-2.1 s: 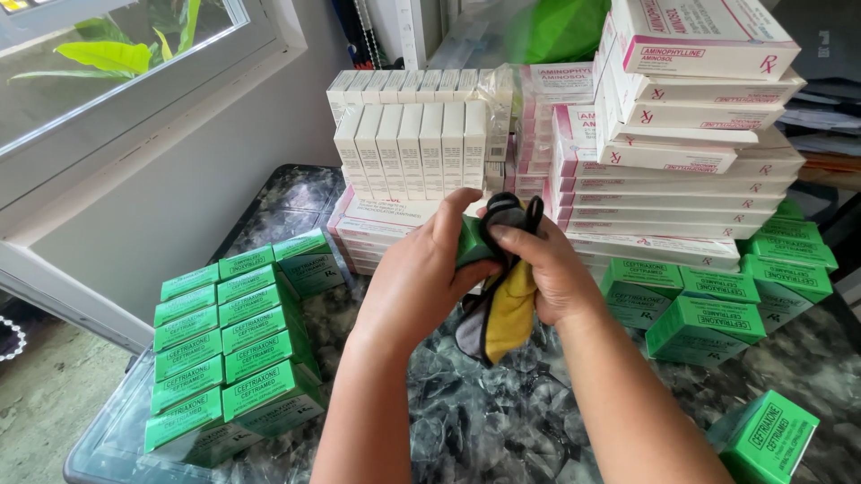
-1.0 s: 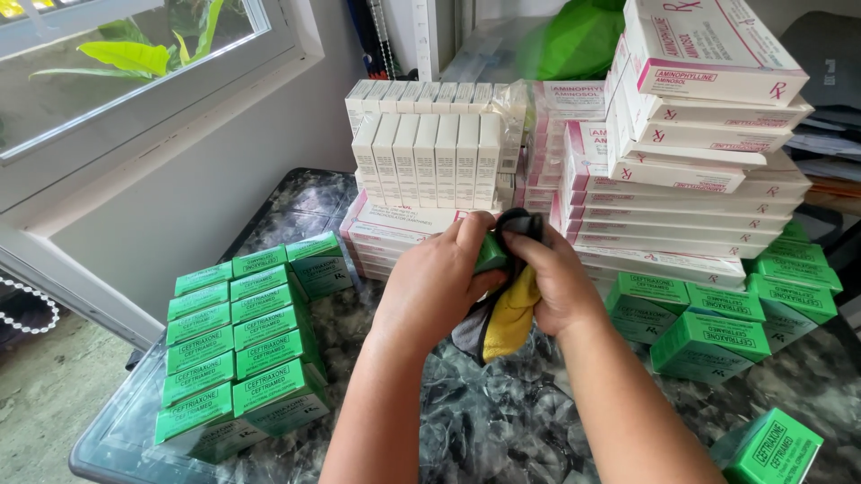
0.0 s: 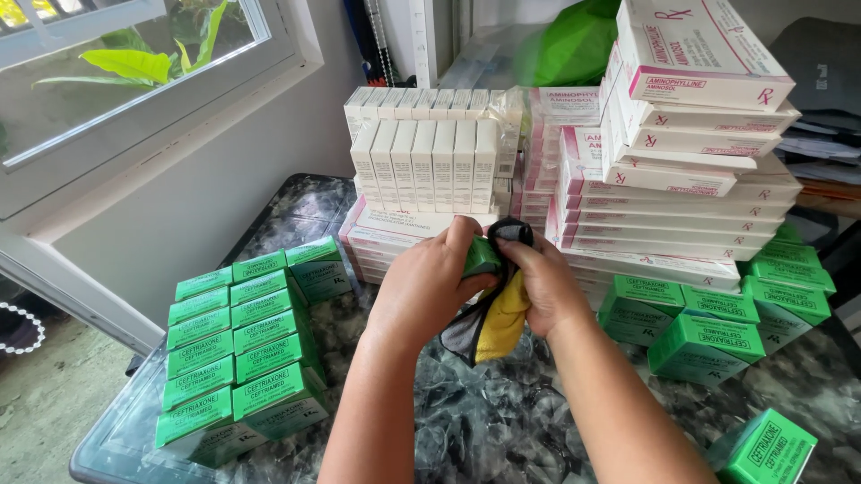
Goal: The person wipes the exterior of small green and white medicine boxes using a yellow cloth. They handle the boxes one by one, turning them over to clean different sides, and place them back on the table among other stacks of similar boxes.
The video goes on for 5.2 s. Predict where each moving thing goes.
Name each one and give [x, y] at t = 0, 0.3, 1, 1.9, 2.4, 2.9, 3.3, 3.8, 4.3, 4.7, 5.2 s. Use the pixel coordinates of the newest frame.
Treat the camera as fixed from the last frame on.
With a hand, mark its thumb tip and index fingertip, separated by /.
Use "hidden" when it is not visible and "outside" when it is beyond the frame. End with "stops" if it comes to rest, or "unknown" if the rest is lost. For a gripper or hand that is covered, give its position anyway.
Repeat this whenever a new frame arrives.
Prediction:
yellow and grey cloth: [495, 307] [495, 305] [492, 304] [494, 303] [496, 304] [505, 301] [501, 291] [506, 288] [499, 297] [488, 296] [453, 299]
green and white medicine box: [480, 258] [478, 257] [479, 256] [477, 258] [480, 258] [486, 256] [476, 260] [480, 251] [479, 256] [464, 220] [426, 235]
left hand: [491, 281]/[469, 237] [489, 279]/[467, 234] [488, 277]/[465, 236] [482, 277]/[461, 238] [484, 280]/[470, 240] [497, 276]/[473, 235] [483, 278]/[471, 235] [492, 272]/[467, 230] [482, 277]/[473, 235] [473, 221]/[442, 196] [386, 198]/[393, 190]
right hand: [504, 241]/[497, 230] [503, 241]/[497, 233] [507, 242]/[493, 230] [500, 247]/[497, 227] [501, 240]/[505, 228] [506, 238]/[502, 227] [491, 249]/[496, 231] [509, 243]/[503, 218] [499, 241]/[506, 229] [489, 242]/[495, 213] [425, 301]/[454, 215]

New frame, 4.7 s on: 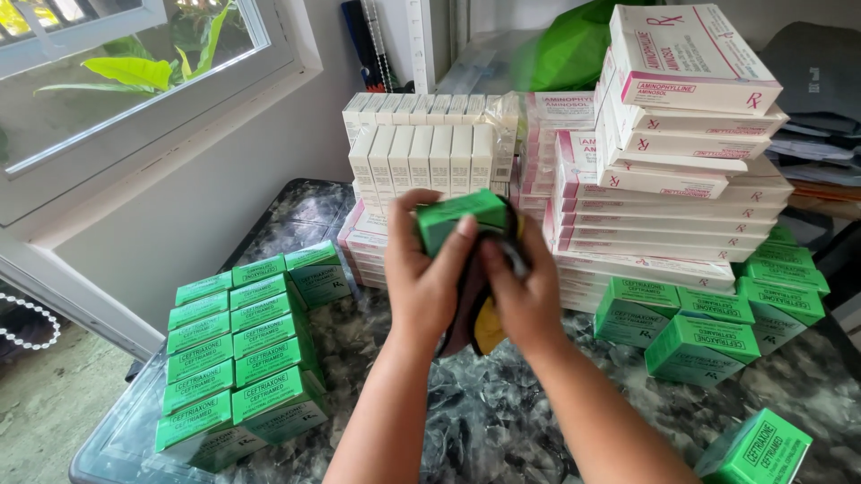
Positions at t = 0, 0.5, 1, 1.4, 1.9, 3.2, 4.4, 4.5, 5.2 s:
yellow and grey cloth: [484, 298] [450, 301] [479, 314] [494, 296] [496, 327] [512, 280] [486, 300] [486, 301] [506, 308]
green and white medicine box: [460, 223] [423, 238] [458, 245] [464, 245] [472, 251] [485, 260] [466, 258] [465, 260] [480, 263]
left hand: [468, 224]/[438, 200] [383, 203]/[390, 194] [424, 206]/[439, 206] [428, 213]/[436, 210] [438, 212]/[462, 211] [488, 266]/[500, 216] [474, 315]/[472, 211] [472, 317]/[472, 213] [490, 322]/[493, 216]
right hand: [485, 245]/[491, 215] [423, 303]/[450, 218] [448, 317]/[501, 247] [476, 299]/[517, 241] [544, 274]/[509, 235] [516, 238]/[525, 195] [503, 276]/[490, 202] [504, 272]/[487, 207] [513, 242]/[500, 204]

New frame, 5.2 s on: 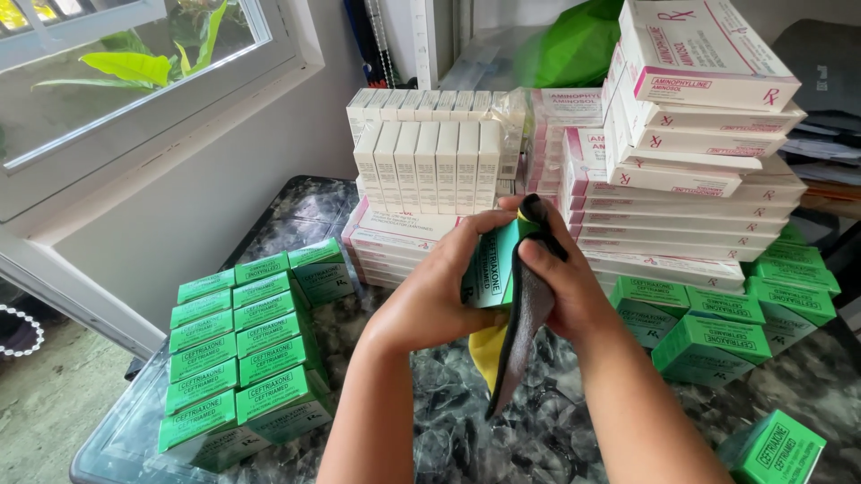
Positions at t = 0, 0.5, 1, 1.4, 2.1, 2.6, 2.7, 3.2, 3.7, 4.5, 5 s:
yellow and grey cloth: [518, 309] [522, 313] [511, 322] [474, 325] [527, 311] [529, 304] [528, 304] [522, 308] [526, 309] [555, 310] [550, 314]
green and white medicine box: [492, 263] [500, 257] [496, 267] [459, 241] [477, 261] [483, 260] [482, 260] [491, 247] [482, 257] [514, 244] [511, 250]
left hand: [502, 323]/[507, 216] [504, 317]/[508, 195] [503, 318]/[521, 210] [448, 294]/[468, 182] [458, 261]/[463, 221] [463, 277]/[473, 226] [462, 275]/[478, 224] [472, 268]/[483, 217] [440, 238]/[459, 225] [480, 242]/[480, 224] [485, 263]/[487, 255]
right hand: [527, 243]/[512, 203] [535, 247]/[523, 192] [549, 223]/[529, 206] [480, 264]/[476, 218] [505, 261]/[494, 225] [506, 267]/[496, 222] [504, 272]/[496, 221] [490, 288]/[502, 210] [489, 302]/[500, 218] [524, 289]/[530, 192] [514, 293]/[515, 199]

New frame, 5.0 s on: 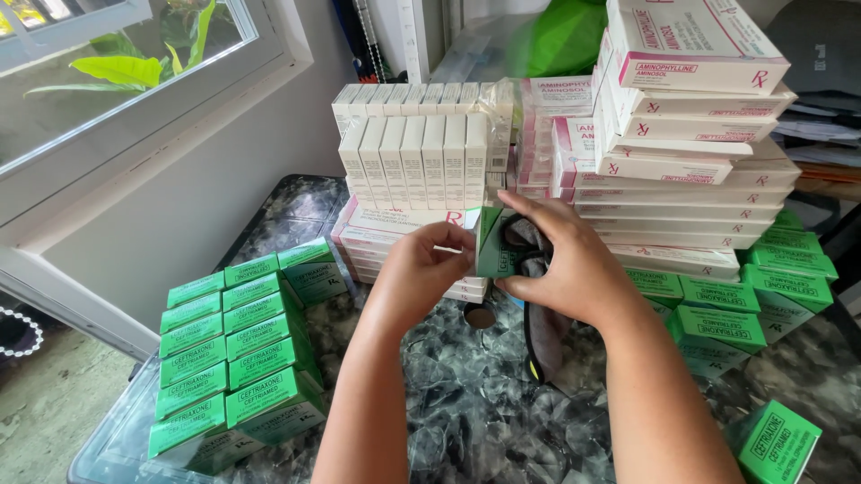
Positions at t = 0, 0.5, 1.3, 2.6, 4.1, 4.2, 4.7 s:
green and white medicine box: [498, 242] [492, 242] [483, 235] [485, 248] [479, 247] [478, 247] [489, 246]
left hand: [472, 256]/[474, 248] [468, 251]/[475, 245] [452, 243]/[464, 236] [454, 236]/[466, 250] [432, 229]/[425, 244] [432, 229]/[426, 241] [421, 224]/[417, 202]
right hand: [501, 286]/[499, 190] [498, 284]/[498, 187] [493, 279]/[499, 187] [498, 290]/[486, 198] [498, 293]/[496, 213] [498, 293]/[497, 213] [507, 296]/[505, 206]

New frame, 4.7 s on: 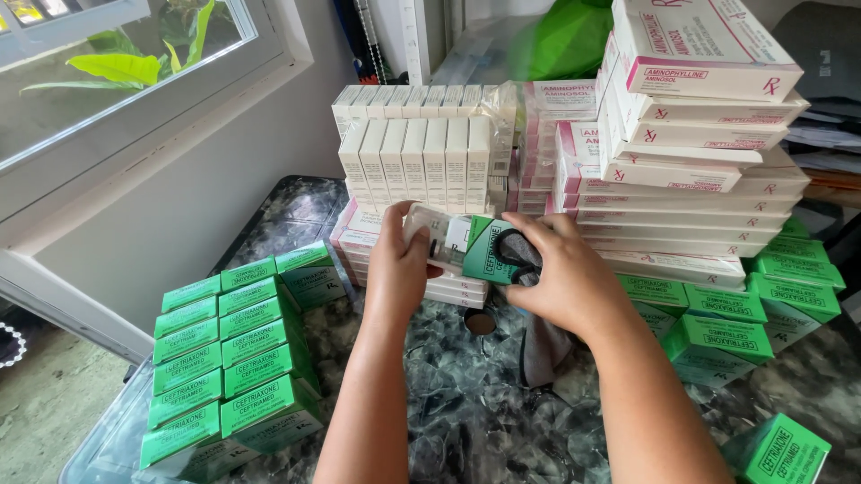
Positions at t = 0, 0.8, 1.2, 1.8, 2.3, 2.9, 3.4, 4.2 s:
yellow and grey cloth: [538, 325] [527, 326] [535, 326] [528, 303] [520, 298] [496, 290] [487, 282] [487, 272]
green and white medicine box: [492, 250] [482, 250] [495, 247] [509, 208] [508, 202] [472, 187] [433, 190] [448, 216]
white plastic tray with vials: [433, 235] [420, 231] [410, 230] [410, 219] [411, 223] [405, 222] [347, 219] [394, 216]
left hand: [424, 227]/[419, 205] [451, 234]/[395, 206] [421, 219]/[379, 202] [414, 203]/[388, 196] [415, 205]/[391, 198] [406, 203]/[386, 195] [349, 197]/[309, 187] [395, 195]/[364, 186]
right hand: [510, 300]/[508, 209] [497, 294]/[501, 216] [511, 293]/[516, 211] [510, 251]/[556, 191] [504, 245]/[558, 189] [471, 232]/[516, 170] [450, 232]/[456, 168] [479, 219]/[465, 188]

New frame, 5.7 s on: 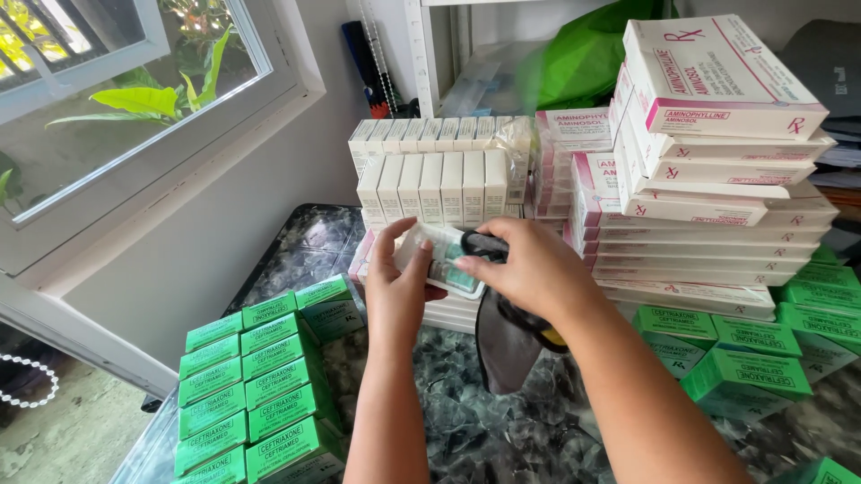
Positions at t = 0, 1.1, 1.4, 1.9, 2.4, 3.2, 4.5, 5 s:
yellow and grey cloth: [509, 329] [519, 313] [596, 376] [742, 446] outside outside [541, 378] [538, 377]
white plastic tray with vials: [441, 259] [457, 248] [451, 250] stops
green and white medicine box: [818, 473] [818, 473] outside outside outside hidden hidden hidden
left hand: [427, 243]/[417, 223] [442, 238]/[430, 220] [553, 315]/[548, 299] outside/[726, 426] outside/[792, 475] [709, 483]/[683, 399] [582, 385]/[533, 326] [579, 383]/[530, 325]
right hand: [459, 266]/[483, 234] [500, 236]/[514, 211] [563, 299]/[583, 259] [737, 449]/[742, 384] outside/[816, 455] outside/[682, 412] [561, 378]/[526, 345] [560, 385]/[529, 350]

